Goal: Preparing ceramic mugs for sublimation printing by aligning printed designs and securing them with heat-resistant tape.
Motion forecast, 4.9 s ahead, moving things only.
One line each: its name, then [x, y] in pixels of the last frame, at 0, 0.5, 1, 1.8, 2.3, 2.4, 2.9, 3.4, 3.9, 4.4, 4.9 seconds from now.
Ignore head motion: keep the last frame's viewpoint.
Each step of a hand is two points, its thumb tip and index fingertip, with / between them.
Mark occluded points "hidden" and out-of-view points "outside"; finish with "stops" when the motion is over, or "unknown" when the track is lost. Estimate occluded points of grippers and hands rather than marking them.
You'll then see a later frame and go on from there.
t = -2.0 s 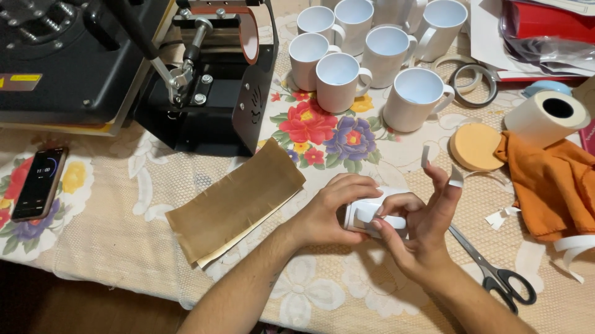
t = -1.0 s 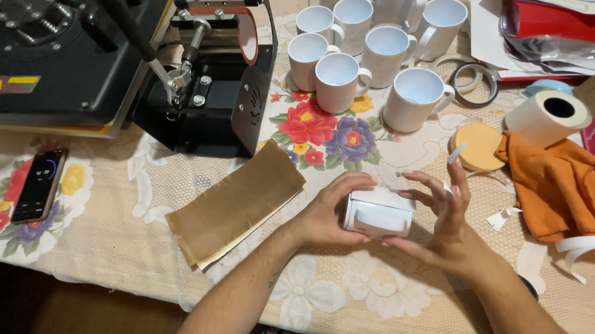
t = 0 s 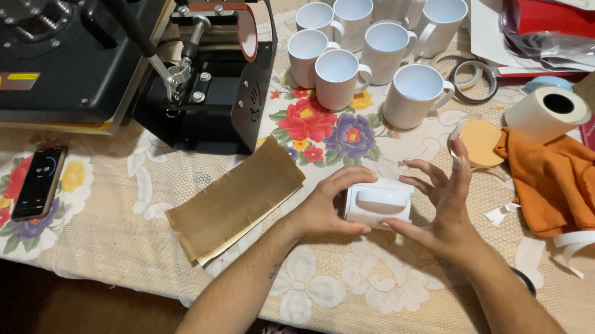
white mug wrapped in transfer paper: [378, 204] [358, 172] [376, 194] [375, 195] [375, 196] [376, 199] [375, 204] [375, 204] [376, 204] [374, 195] [377, 198]
white tape strip: [456, 162] [510, 159] [499, 142] [500, 147] [548, 178] [523, 176] [484, 161] [469, 167] [483, 149] [466, 144] [465, 140]
white tape strip: [457, 131] [514, 133] [479, 125] [474, 127] [483, 146] [458, 148] [427, 147] [420, 149] [457, 147] [442, 142] [442, 141]
left hand: [367, 229]/[376, 181] [330, 165]/[344, 159] [353, 181]/[365, 181] [355, 186]/[365, 182] [372, 221]/[366, 176] [372, 224]/[367, 177] [375, 226]/[371, 183] [378, 228]/[372, 184] [377, 229]/[372, 184] [370, 218]/[362, 174] [376, 227]/[370, 179]
right hand: [388, 225]/[458, 161] [413, 191]/[508, 154] [407, 212]/[498, 150] [408, 212]/[496, 154] [416, 219]/[545, 182] [409, 223]/[516, 182] [397, 215]/[481, 166] [390, 215]/[468, 163] [394, 201]/[481, 153] [386, 211]/[464, 146] [393, 204]/[465, 145]

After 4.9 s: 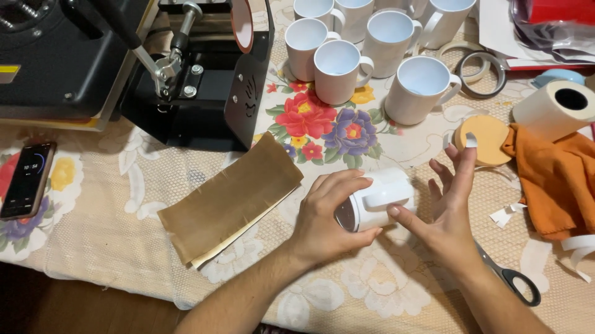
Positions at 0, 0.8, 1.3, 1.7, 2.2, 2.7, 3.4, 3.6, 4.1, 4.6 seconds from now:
white mug wrapped in transfer paper: [377, 199] [383, 193] [369, 190] [368, 191] [376, 194] [386, 208] [392, 218] [392, 213] [395, 216] [365, 213]
white tape strip: [471, 140] [457, 146] [453, 177] [452, 181] [442, 165] [464, 241] [493, 196] [457, 160] [421, 147] [482, 181]
left hand: [376, 230]/[370, 180] [378, 222]/[381, 210] [382, 230]/[383, 228] [384, 232]/[385, 228] [379, 235]/[384, 234] [380, 253]/[368, 225] [379, 261]/[371, 230] [379, 240]/[379, 238] [374, 251]/[349, 181] [361, 239]/[342, 152]
right hand: [394, 207]/[471, 145] [428, 216]/[459, 150] [414, 216]/[451, 179] [403, 211]/[455, 185] [409, 216]/[446, 167] [406, 285]/[489, 247] [410, 287]/[511, 200] [424, 241]/[458, 165] [415, 249]/[422, 147] [424, 243]/[505, 190]

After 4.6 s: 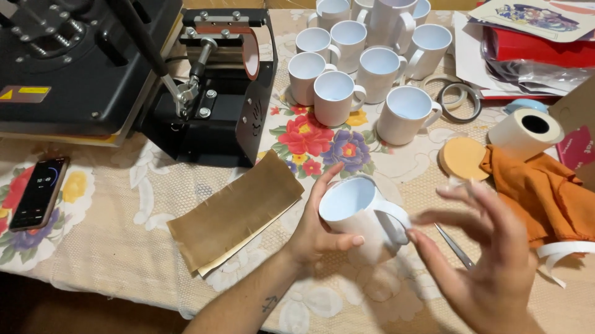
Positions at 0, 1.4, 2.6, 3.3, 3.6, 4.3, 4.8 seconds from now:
white mug wrapped in transfer paper: [362, 217] [361, 219] [366, 247] [355, 224] stops
white tape strip: [457, 184] [417, 253] hidden [463, 264] [451, 241] [456, 250] [442, 231]
left hand: [359, 238]/[340, 164] [366, 244]/[328, 177] [364, 243]/[359, 191] [356, 248]/[315, 170] [355, 253]/[312, 172] [353, 240]/[316, 171] [356, 245]/[316, 172]
right hand: [413, 240]/[475, 189] [405, 232]/[431, 258] [422, 283]/[371, 310] [392, 263]/[454, 254] [384, 250]/[448, 242] [393, 255]/[457, 248] [386, 241]/[440, 232]

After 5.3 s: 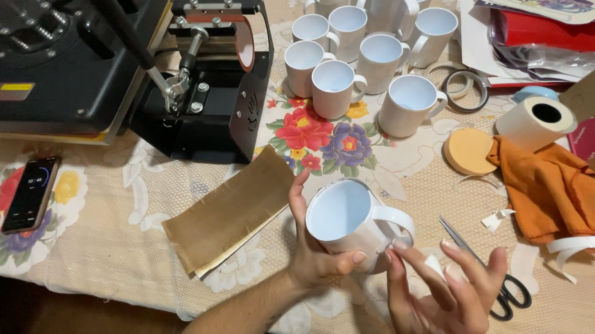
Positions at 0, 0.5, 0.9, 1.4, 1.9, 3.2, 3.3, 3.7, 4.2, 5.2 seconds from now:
white mug wrapped in transfer paper: [352, 225] [353, 223] [353, 219] [369, 234] [371, 213] [373, 237] [372, 238] [375, 228] [374, 224] [370, 224]
white tape strip: [434, 265] [419, 248] [386, 266] [441, 202] [425, 240] [419, 239] [418, 238] [409, 245] [409, 244] [406, 261]
left hand: [358, 253]/[308, 172] [361, 250]/[309, 172] [358, 244]/[307, 169] [345, 225]/[349, 173] [368, 256]/[321, 161] [340, 234]/[374, 184] [340, 232]/[375, 185] [355, 253]/[363, 173] [367, 263]/[359, 171] [357, 258]/[359, 186]
right hand: [393, 247]/[455, 276] [389, 260]/[427, 257] [369, 274]/[397, 274] [411, 255]/[446, 208] [383, 276]/[438, 244] [435, 256]/[427, 236] [436, 255]/[424, 235] [418, 249]/[416, 240] [416, 243]/[418, 237] [412, 255]/[416, 255]

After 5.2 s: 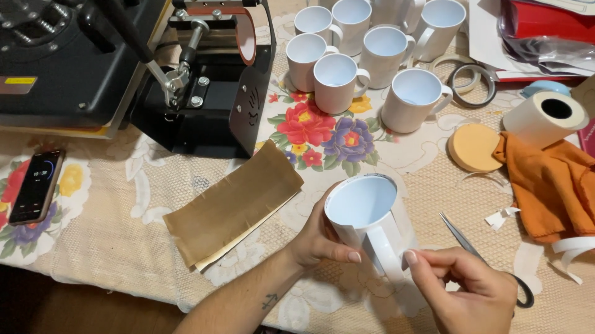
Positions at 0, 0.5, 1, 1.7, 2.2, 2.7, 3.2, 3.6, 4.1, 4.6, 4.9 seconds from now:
white mug wrapped in transfer paper: [370, 222] [367, 220] [367, 220] [365, 216] [363, 218] [361, 218] [360, 219] [360, 219] [361, 217] [355, 207] [337, 179]
white tape strip: [406, 260] [401, 257] [402, 260] [404, 251] [403, 238] [402, 224] [402, 223] [400, 220] [403, 219] [399, 213] [395, 209]
left hand: [355, 256]/[359, 183] [354, 254]/[362, 184] [350, 253]/[359, 184] [352, 253]/[356, 177] [342, 247]/[365, 189] [341, 229]/[366, 190] [334, 224]/[365, 198] [337, 225]/[367, 192] [341, 222]/[368, 193] [342, 216]/[358, 183] [345, 202]/[317, 155]
right hand: [412, 253]/[416, 254] [401, 255]/[416, 234] [411, 262]/[418, 261] [413, 245]/[413, 251] [426, 234]/[444, 233] [391, 257]/[379, 244] [392, 255]/[398, 246] [383, 256]/[375, 241] [390, 251]/[394, 239] [394, 241]/[384, 226] outside

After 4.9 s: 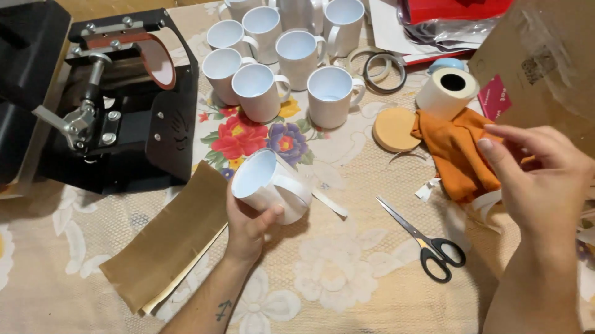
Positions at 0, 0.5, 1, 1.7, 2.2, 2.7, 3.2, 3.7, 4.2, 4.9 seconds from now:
white mug wrapped in transfer paper: [271, 186] [285, 193] stops
crumpled white tape scrap: [427, 189] [427, 189] [396, 206] [350, 230] [350, 242] [358, 236] [356, 238] [356, 239] [358, 221] [405, 188]
left hand: [278, 209]/[249, 167] [304, 218]/[262, 164] [301, 230]/[248, 185] [355, 261]/[345, 233] [343, 242]/[343, 237] [347, 257]/[352, 258] [350, 262]/[352, 262] [353, 266]/[352, 268] [365, 312]/[364, 311] [339, 245]/[335, 230]
right hand: [485, 136]/[491, 123] [426, 152]/[425, 156] [440, 185]/[424, 178] [358, 224]/[360, 202] [359, 233]/[363, 209] [366, 220]/[372, 202] [365, 220]/[373, 204] [365, 219]/[376, 208] [370, 209]/[372, 203] [407, 197]/[409, 194]

